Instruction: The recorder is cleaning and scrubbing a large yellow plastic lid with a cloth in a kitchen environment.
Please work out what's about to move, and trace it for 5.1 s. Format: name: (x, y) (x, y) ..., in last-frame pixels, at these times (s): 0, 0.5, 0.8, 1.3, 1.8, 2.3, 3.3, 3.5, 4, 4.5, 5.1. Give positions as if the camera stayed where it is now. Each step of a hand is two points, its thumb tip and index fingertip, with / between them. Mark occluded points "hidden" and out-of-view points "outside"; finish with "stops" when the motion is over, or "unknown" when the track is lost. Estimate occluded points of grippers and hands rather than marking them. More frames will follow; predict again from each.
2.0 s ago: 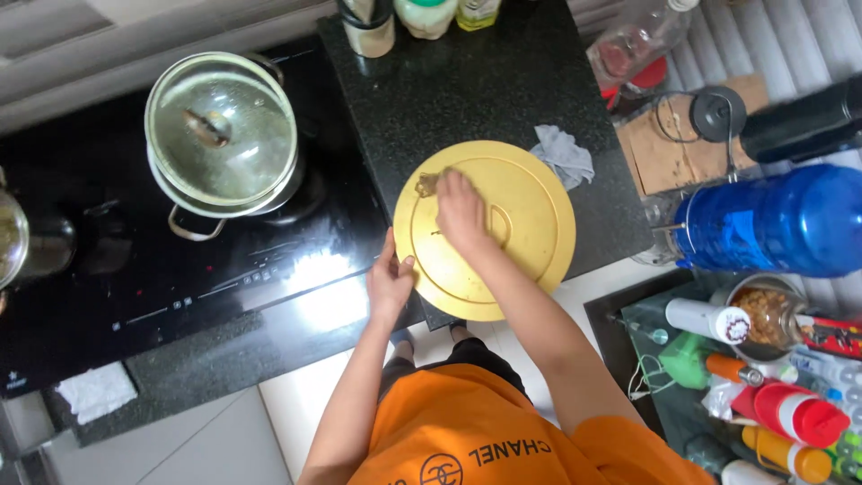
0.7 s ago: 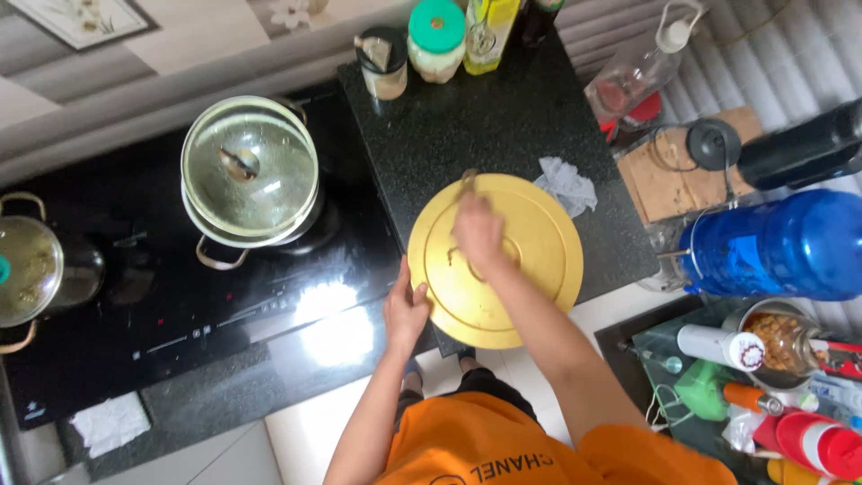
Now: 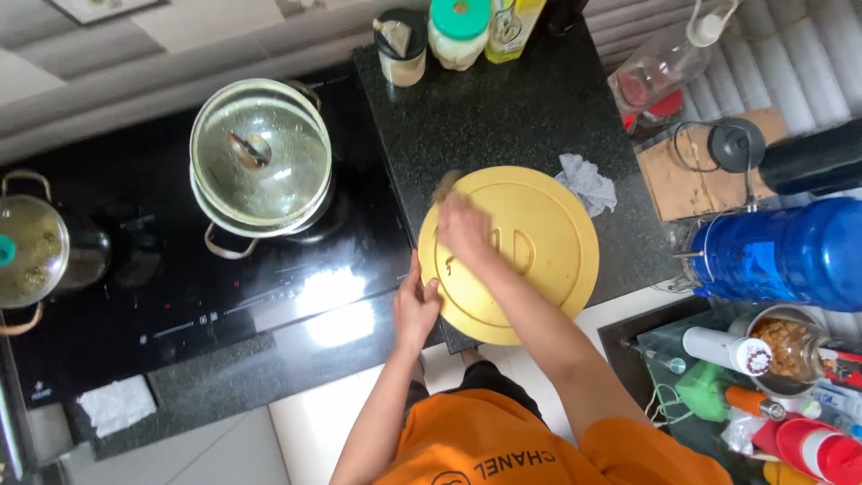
round yellow plastic lid: (509, 255) (502, 252) (505, 254) (504, 253) (503, 271) (509, 266) (499, 277) stops
small brown scrubbing cloth: (446, 186) (414, 229) (448, 179) (429, 204) (484, 194) (464, 234) (455, 218) (430, 261) (458, 237) (492, 221) (482, 239)
left hand: (434, 282)/(412, 250) (429, 288)/(414, 259) (433, 285)/(412, 255) (431, 283)/(411, 255) (427, 286)/(409, 256) (443, 298)/(416, 273) (410, 280)/(430, 289) (410, 279)/(427, 290) (412, 280)/(428, 286) (412, 280)/(429, 290) (415, 280)/(431, 292)
right hand: (448, 210)/(450, 215) (418, 235)/(427, 231) (439, 198)/(448, 199) (421, 222)/(432, 211) (486, 184)/(492, 184) (471, 247)/(469, 245) (461, 244)/(463, 246) (441, 275)/(444, 273) (474, 254)/(477, 255) (491, 253)/(493, 253) (491, 267)/(490, 263)

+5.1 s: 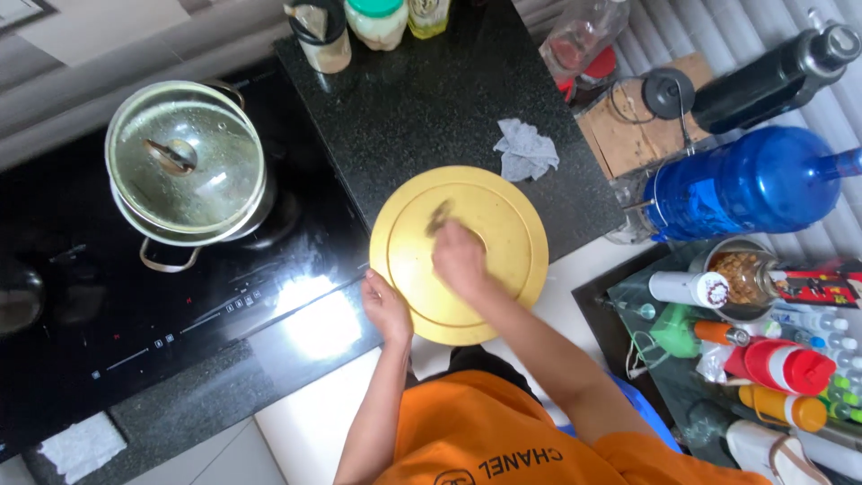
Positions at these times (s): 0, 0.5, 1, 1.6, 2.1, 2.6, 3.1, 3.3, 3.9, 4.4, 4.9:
small brown scrubbing cloth: (439, 218) (433, 193) (400, 219) (387, 261) (439, 205) (407, 202) (409, 189) (402, 184) (398, 221) (413, 188) (451, 222)
right hand: (452, 245)/(451, 241) (444, 205)/(443, 202) (420, 224)/(410, 213) (410, 264)/(395, 257) (451, 222)/(446, 217) (410, 215)/(412, 207) (408, 203)/(416, 187) (401, 207)/(405, 198) (385, 255)/(392, 238) (423, 216)/(419, 199) (466, 243)/(469, 240)

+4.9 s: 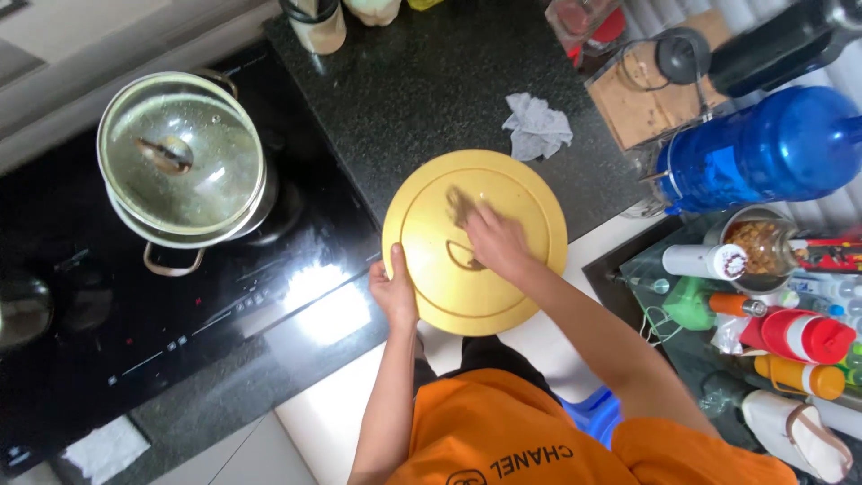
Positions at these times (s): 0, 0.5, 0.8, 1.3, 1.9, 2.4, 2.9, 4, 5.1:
small brown scrubbing cloth: (459, 206) (455, 234) (483, 265) (485, 265) (478, 257) (470, 255) (466, 254) (465, 239) (470, 243)
left hand: (384, 250)/(402, 262) (400, 242)/(403, 254) (399, 238)/(401, 259) stops
right hand: (474, 228)/(478, 225) (474, 246)/(468, 238) (509, 278)/(494, 273) (509, 278)/(490, 273) (500, 274)/(486, 265) (483, 279)/(473, 258) (481, 270)/(472, 249) (466, 245)/(469, 236) (471, 246)/(480, 245)

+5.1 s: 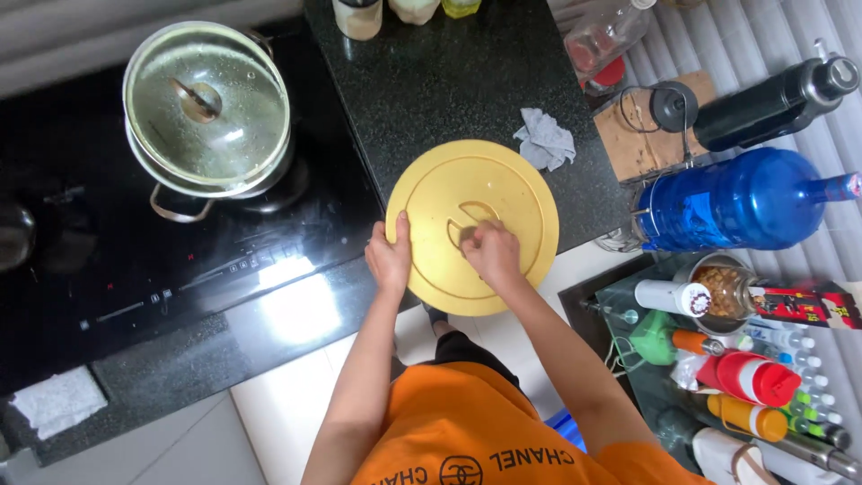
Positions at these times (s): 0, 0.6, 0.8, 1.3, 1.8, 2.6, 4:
small brown scrubbing cloth: (467, 237) (502, 257) (489, 246) (475, 251) (462, 255) (516, 265) (483, 240)
right hand: (468, 241)/(477, 241) (508, 251)/(511, 241) (482, 270)/(481, 255) (487, 267)/(468, 247) (479, 264)/(467, 253) (478, 269)/(471, 255) (483, 277)/(472, 265)

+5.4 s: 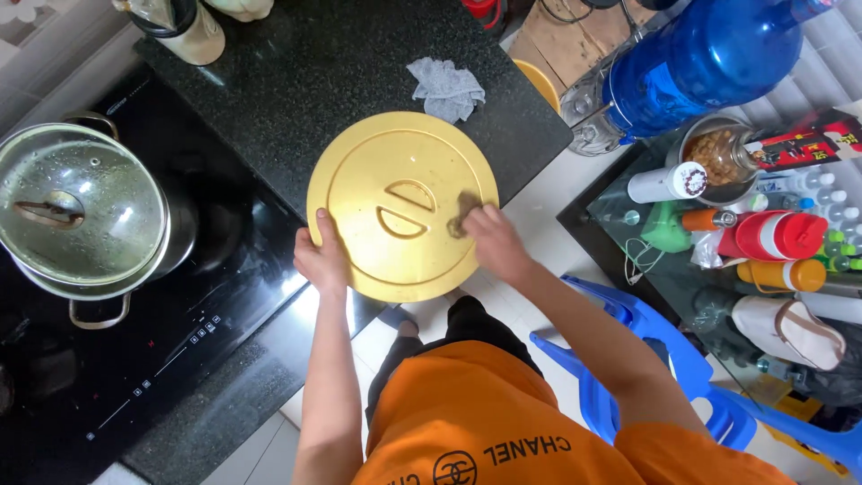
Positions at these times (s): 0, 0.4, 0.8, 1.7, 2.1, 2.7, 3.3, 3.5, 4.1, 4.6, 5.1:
small brown scrubbing cloth: (462, 216) (464, 194) (462, 176) (456, 211) (456, 199) (453, 189) (444, 169) (414, 160) (446, 175) (446, 169) (444, 179)
left hand: (323, 213)/(329, 233) (325, 215)/(331, 235) (323, 231)/(323, 246) (428, 242)/(417, 215) stops
right hand: (471, 246)/(463, 240) (472, 222)/(462, 217) (462, 212)/(461, 187) (446, 227)/(444, 213) (448, 212)/(446, 205) (447, 208)/(445, 204) (432, 202)/(424, 184) (418, 185)/(412, 177) (436, 206)/(423, 185) (437, 201)/(422, 179) (437, 207)/(430, 191)

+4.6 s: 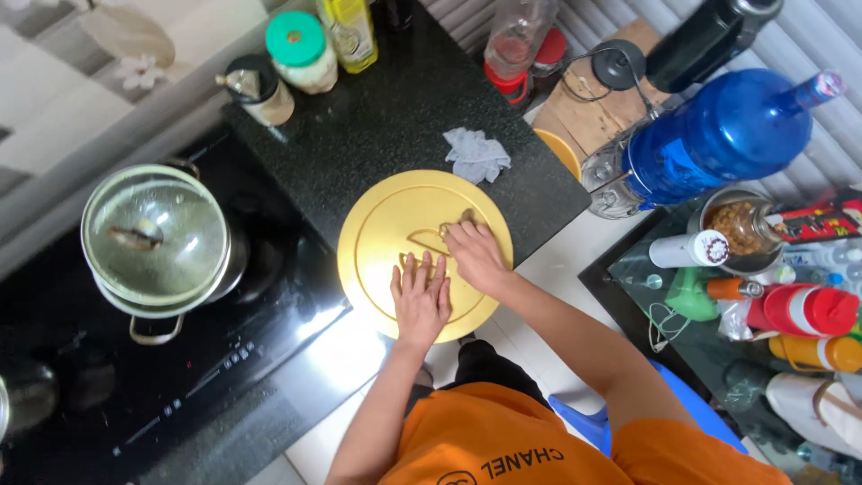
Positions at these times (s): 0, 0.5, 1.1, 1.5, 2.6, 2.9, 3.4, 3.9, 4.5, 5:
round yellow plastic lid: (424, 256) (424, 257) (437, 275) stops
small brown scrubbing cloth: (465, 220) (463, 229) (467, 217) (405, 211) (467, 204) (394, 215) (421, 198) (431, 194) hidden hidden
right hand: (455, 248)/(442, 228) (455, 253)/(449, 239) (465, 242)/(463, 238) (412, 230)/(409, 223) (460, 213)/(464, 207) (394, 238)/(394, 235) (413, 206)/(413, 204) (433, 192)/(440, 188) (385, 228)/(384, 216) (368, 238)/(366, 226)

